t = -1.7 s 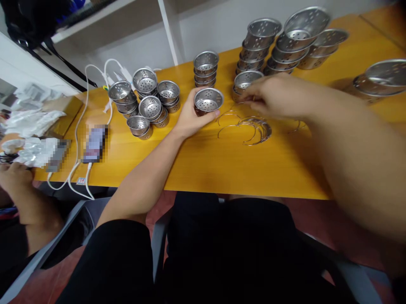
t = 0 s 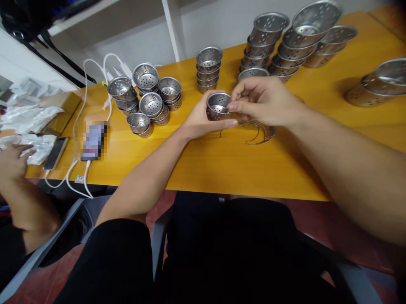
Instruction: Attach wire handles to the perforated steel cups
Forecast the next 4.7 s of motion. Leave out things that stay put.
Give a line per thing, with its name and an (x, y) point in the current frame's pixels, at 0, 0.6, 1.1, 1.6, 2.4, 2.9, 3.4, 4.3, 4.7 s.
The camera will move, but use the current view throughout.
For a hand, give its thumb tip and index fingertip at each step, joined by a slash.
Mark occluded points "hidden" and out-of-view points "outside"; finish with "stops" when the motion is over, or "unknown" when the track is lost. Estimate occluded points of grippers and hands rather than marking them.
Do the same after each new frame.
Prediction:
perforated steel cup: (219, 106) (219, 102) (219, 101) (220, 101) (217, 100) (215, 100) (215, 100) (209, 94) (137, 76)
curved wire handle: (225, 105) (222, 104) (222, 104) (222, 104) (225, 96) (223, 99) (222, 98) hidden hidden
left hand: (232, 123)/(224, 95) (232, 118)/(224, 92) (232, 118)/(224, 90) (232, 118)/(224, 89) (227, 114)/(218, 85) (225, 115)/(216, 84) (225, 114)/(216, 81) (221, 107)/(206, 75) (158, 86)/(132, 64)
right hand: (225, 111)/(231, 106) (220, 108)/(233, 103) (218, 109)/(232, 102) (218, 109)/(233, 103) (227, 100)/(229, 95) (225, 107)/(223, 104) (226, 110)/(222, 103) (225, 108)/(219, 87) (227, 103)/(220, 93)

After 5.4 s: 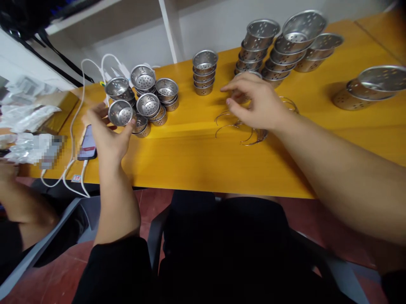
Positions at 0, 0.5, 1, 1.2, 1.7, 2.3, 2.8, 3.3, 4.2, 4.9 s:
perforated steel cup: (121, 113) (127, 116) (130, 119) stops
perforated steel cup: (205, 60) (205, 60) (205, 60) (205, 60) (205, 60) (203, 68) (205, 73) (205, 71) (208, 69) (217, 49)
left hand: (142, 123)/(109, 106) (144, 124)/(114, 109) (147, 127)/(116, 111) (142, 122)/(112, 105) (217, 126)/(219, 110) (207, 79)/(196, 64) (216, 77)/(204, 66) (221, 70)/(204, 62) (216, 79)/(202, 58) (237, 52)/(220, 41)
right hand: (219, 108)/(215, 93) (221, 107)/(213, 95) (222, 103)/(209, 96) (225, 101)/(213, 94) (235, 103)/(230, 101) (232, 109)/(226, 107) (231, 121)/(226, 126) (237, 127)/(236, 129) (235, 136)/(242, 134) (233, 111)/(227, 111)

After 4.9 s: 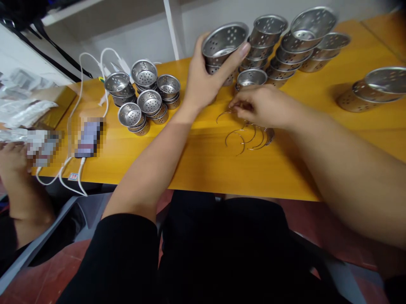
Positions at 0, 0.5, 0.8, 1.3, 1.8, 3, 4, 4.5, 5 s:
perforated steel cup: (225, 43) (220, 97) (218, 98) (211, 90) hidden (227, 101) (227, 100) (223, 98) (222, 96)
curved wire handle: (225, 114) (236, 92) (238, 90) (247, 85) (247, 85) (234, 91) (234, 92) (230, 99) (226, 98)
left hand: (244, 48)/(226, 36) (227, 113)/(218, 84) (227, 113)/(216, 85) (224, 103)/(208, 69) unknown
right hand: (236, 110)/(230, 110) (244, 94)/(236, 94) (242, 93)/(234, 91) (239, 83)/(244, 83) (235, 81)/(246, 84) (227, 91)/(238, 93) (228, 91)/(233, 94) (229, 110)/(237, 99) (223, 109)/(230, 95)

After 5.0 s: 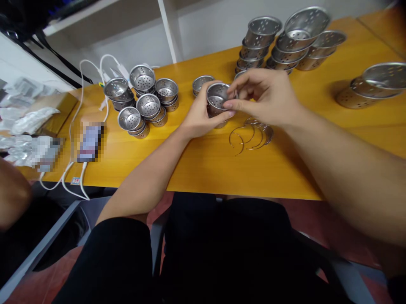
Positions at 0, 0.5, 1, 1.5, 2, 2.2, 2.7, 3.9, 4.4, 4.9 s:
perforated steel cup: (219, 97) (215, 93) (216, 94) (202, 91) (192, 104) (189, 104) (187, 102) (181, 105) stops
perforated steel cup: (220, 119) (220, 119) (220, 119) (220, 119) (220, 119) (220, 119) (215, 114) (225, 107) (235, 113) (224, 106)
curved wire handle: hidden hidden hidden hidden hidden hidden hidden hidden (255, 121) (248, 116)
left hand: (229, 110)/(222, 82) (228, 101)/(218, 72) (222, 107)/(219, 71) (213, 99)/(203, 74) (196, 110)/(192, 97) (189, 114)/(189, 98) (188, 110)/(192, 96) (231, 111)/(225, 95) (239, 123)/(235, 96) (235, 121)/(226, 93)
right hand: (221, 111)/(227, 96) (223, 103)/(216, 101) (222, 105)/(214, 104) (224, 102)/(220, 93) (225, 101)/(219, 94) (222, 105)/(219, 96) (220, 115)/(218, 111) (243, 114)/(240, 117) (251, 116)/(255, 113) (257, 116)/(261, 120)

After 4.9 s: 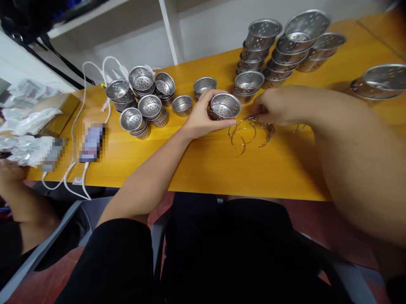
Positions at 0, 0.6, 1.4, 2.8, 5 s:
perforated steel cup: (225, 107) (217, 100) (221, 100) (219, 104) hidden
curved wire handle: (249, 117) (241, 107) (243, 83) (226, 104) (222, 94)
left hand: (236, 121)/(227, 95) (233, 109)/(220, 82) (231, 109)/(224, 81) (232, 118)/(226, 95) unknown
right hand: (258, 117)/(262, 120) (250, 109)/(246, 111) (237, 83)/(241, 83) (230, 114)/(233, 104) (225, 109)/(219, 99)

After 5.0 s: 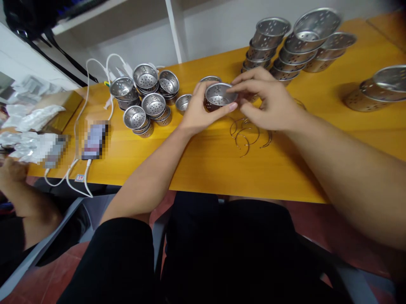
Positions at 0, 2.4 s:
short stack of perforated steel cups: (209, 81) (228, 106)
right hand: (229, 109)/(224, 98) (262, 120)/(261, 125)

